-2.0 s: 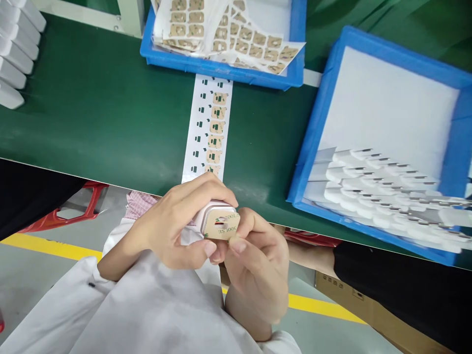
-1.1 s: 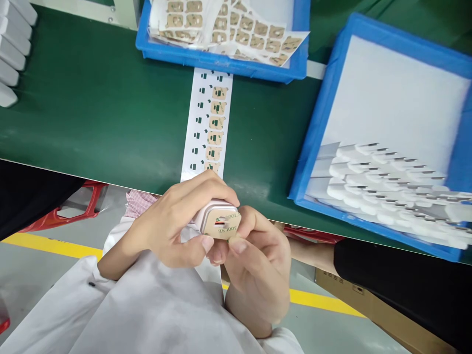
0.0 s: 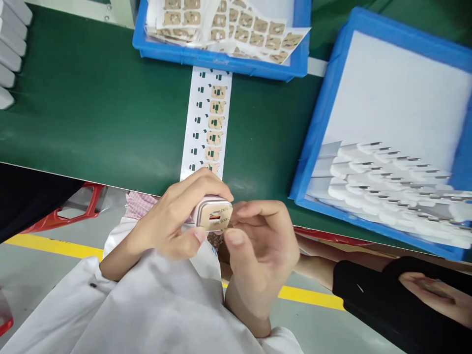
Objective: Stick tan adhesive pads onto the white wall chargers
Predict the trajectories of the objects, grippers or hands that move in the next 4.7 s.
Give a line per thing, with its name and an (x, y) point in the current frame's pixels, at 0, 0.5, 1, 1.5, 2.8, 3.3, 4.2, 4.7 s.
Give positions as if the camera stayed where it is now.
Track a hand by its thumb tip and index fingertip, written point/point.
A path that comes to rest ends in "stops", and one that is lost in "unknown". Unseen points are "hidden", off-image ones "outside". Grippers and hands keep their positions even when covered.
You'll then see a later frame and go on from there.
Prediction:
white wall charger: (207, 210) (210, 207) (213, 205) (218, 208) (222, 205) (215, 201) (218, 200) outside
tan adhesive pad: (216, 215) (216, 212) (220, 208) (224, 211) (229, 209) (217, 205) (222, 204) hidden
left hand: (229, 247)/(232, 210) (213, 242)/(230, 204) (211, 237)/(231, 201) (226, 233)/(240, 204) (234, 199)/(247, 204) (245, 201)/(237, 202) (244, 223)/(236, 199) (197, 165)/(199, 154)
right hand: (222, 223)/(237, 217) (225, 210)/(231, 205) (206, 202)/(226, 201) (230, 204)/(236, 207) (249, 213)/(235, 206) (243, 211)/(231, 201) (242, 190)/(213, 186) outside

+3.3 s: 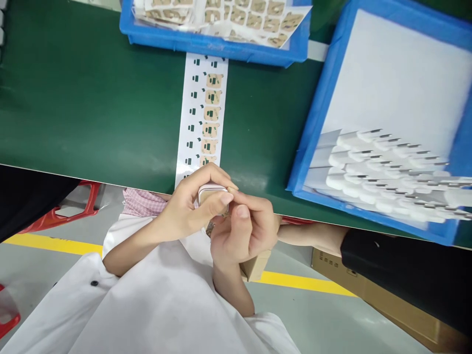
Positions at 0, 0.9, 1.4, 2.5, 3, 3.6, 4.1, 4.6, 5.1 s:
white wall charger: (211, 196) (214, 195) outside hidden hidden hidden hidden hidden hidden
white wall charger: hidden hidden hidden outside outside outside outside outside (204, 200)
tan adhesive pad: hidden hidden hidden (207, 182) (207, 182) (210, 194) (233, 190) (221, 178) hidden
left hand: (241, 195)/(233, 196) (239, 218)/(232, 193) (192, 159)/(195, 147) (195, 192)/(204, 171) (200, 195)/(205, 178) (197, 186)/(207, 172) (126, 136)/(130, 119) outside (220, 232)/(229, 184)
right hand: (239, 205)/(227, 195) (238, 184)/(208, 180) outside (213, 193)/(208, 180) (215, 196)/(212, 190) (225, 201)/(213, 202) (234, 195)/(237, 200) (228, 181)/(225, 192) (282, 194)/(264, 216)

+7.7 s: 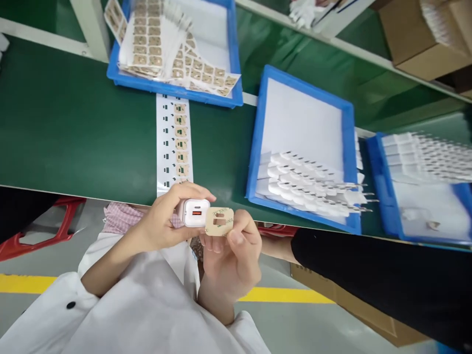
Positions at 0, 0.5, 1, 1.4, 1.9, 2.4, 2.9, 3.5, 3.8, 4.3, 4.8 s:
white wall charger: (194, 212) (175, 215) (175, 212) (177, 210) (179, 210) (178, 208) (179, 206) (176, 202) (179, 200) (177, 199) (190, 201)
tan adhesive pad: (219, 221) (196, 222) (192, 217) (192, 215) (192, 214) (192, 211) (192, 210) (187, 207) (187, 204) (184, 202) (191, 204)
left hand: (207, 236)/(203, 202) (187, 246)/(206, 204) (188, 241)/(206, 203) (189, 241)/(208, 201) (190, 241)/(209, 200) (190, 233)/(208, 199) (190, 228)/(207, 200) (187, 212)/(199, 198) (174, 202)/(201, 196) (162, 201)/(200, 182) (175, 211)/(206, 190)
right hand: (232, 224)/(231, 243) (205, 222)/(207, 244) (202, 216)/(205, 240) (200, 214)/(204, 238) (201, 214)/(204, 237) (199, 213)/(204, 234) (197, 211)/(202, 232) (191, 211)/(198, 227) (181, 209)/(200, 200) (185, 198)/(195, 202) (176, 195)/(198, 208)

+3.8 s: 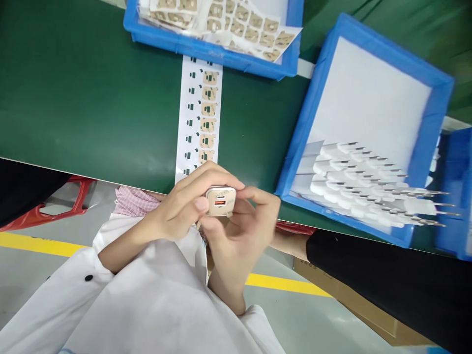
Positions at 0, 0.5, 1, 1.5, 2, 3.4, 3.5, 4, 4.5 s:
white wall charger: (218, 199) (210, 195) (219, 198) (210, 197) (277, 208) hidden hidden hidden hidden
tan adhesive pad: (221, 202) (214, 198) (221, 200) (211, 199) hidden hidden hidden hidden hidden
white backing strip of adhesive pads: (199, 118) (199, 118) (199, 118) (199, 118) (199, 118) (199, 118) (199, 118) (184, 131) (186, 129)
left hand: (211, 202)/(239, 193) (192, 197)/(236, 175) (207, 211)/(241, 184) (221, 199)/(223, 195) (254, 205)/(279, 192) (199, 177)/(208, 157) (198, 177)/(207, 158) (191, 176)/(202, 158) (195, 179)/(203, 168)
right hand: (211, 207)/(235, 197) (216, 192)/(224, 196) (204, 188)/(226, 203) (254, 185)/(219, 203) (305, 223)/(271, 193) (211, 174)/(215, 157) (207, 171)/(208, 156) (202, 179)/(205, 163) (211, 175)/(206, 173)

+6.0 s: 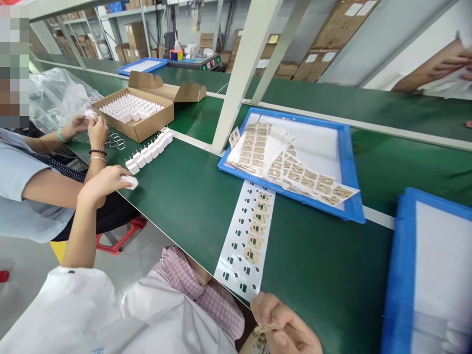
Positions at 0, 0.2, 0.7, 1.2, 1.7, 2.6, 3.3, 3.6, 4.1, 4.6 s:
white wall charger: (129, 182) (191, 228) (273, 315) (282, 332) (280, 320) (266, 311) (273, 310) (275, 310) (278, 308) (279, 305)
tan adhesive pad: (265, 327) (261, 294) outside outside (299, 345) (309, 344) (284, 324) (287, 323) (289, 321) (288, 315)
left hand: (137, 183)/(132, 181) (186, 238)/(192, 216) (278, 351)/(294, 312) outside/(310, 337) outside/(311, 321) (281, 344)/(292, 304) outside/(306, 319) outside/(307, 318) (295, 353)/(309, 318) (291, 337)/(307, 312)
right hand: (276, 320)/(271, 330) (274, 300)/(270, 318) outside outside outside outside (300, 338)/outside (303, 337)/outside (301, 334)/outside (302, 331)/(295, 352)

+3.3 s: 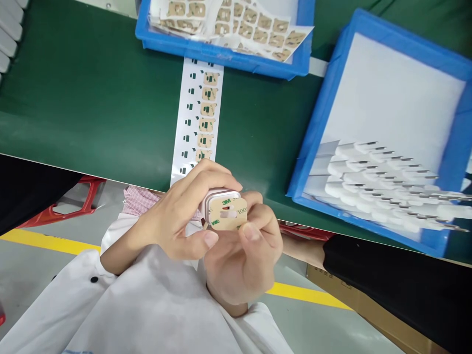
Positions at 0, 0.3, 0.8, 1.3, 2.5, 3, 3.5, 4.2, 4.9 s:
white wall charger: (215, 206) (218, 205) (221, 201) (221, 197) (219, 186) (221, 193) (225, 203) (216, 193) (289, 206)
tan adhesive pad: (227, 213) (230, 211) (231, 208) (231, 203) (223, 189) (224, 195) (230, 208) (219, 195) hidden
left hand: (232, 247)/(249, 198) (233, 243)/(250, 195) (238, 238)/(251, 194) (234, 223)/(250, 188) (233, 190)/(240, 178) (214, 190)/(239, 190) (210, 219)/(228, 185) (238, 176)/(231, 187) (292, 196)/(296, 180)
right hand: (243, 217)/(236, 240) (245, 215)/(240, 237) (244, 211)/(240, 233) (244, 208)/(238, 228) (225, 198)/(227, 214) (203, 199)/(234, 188) (214, 203)/(224, 198) (248, 203)/(221, 212) (327, 212)/(284, 192)

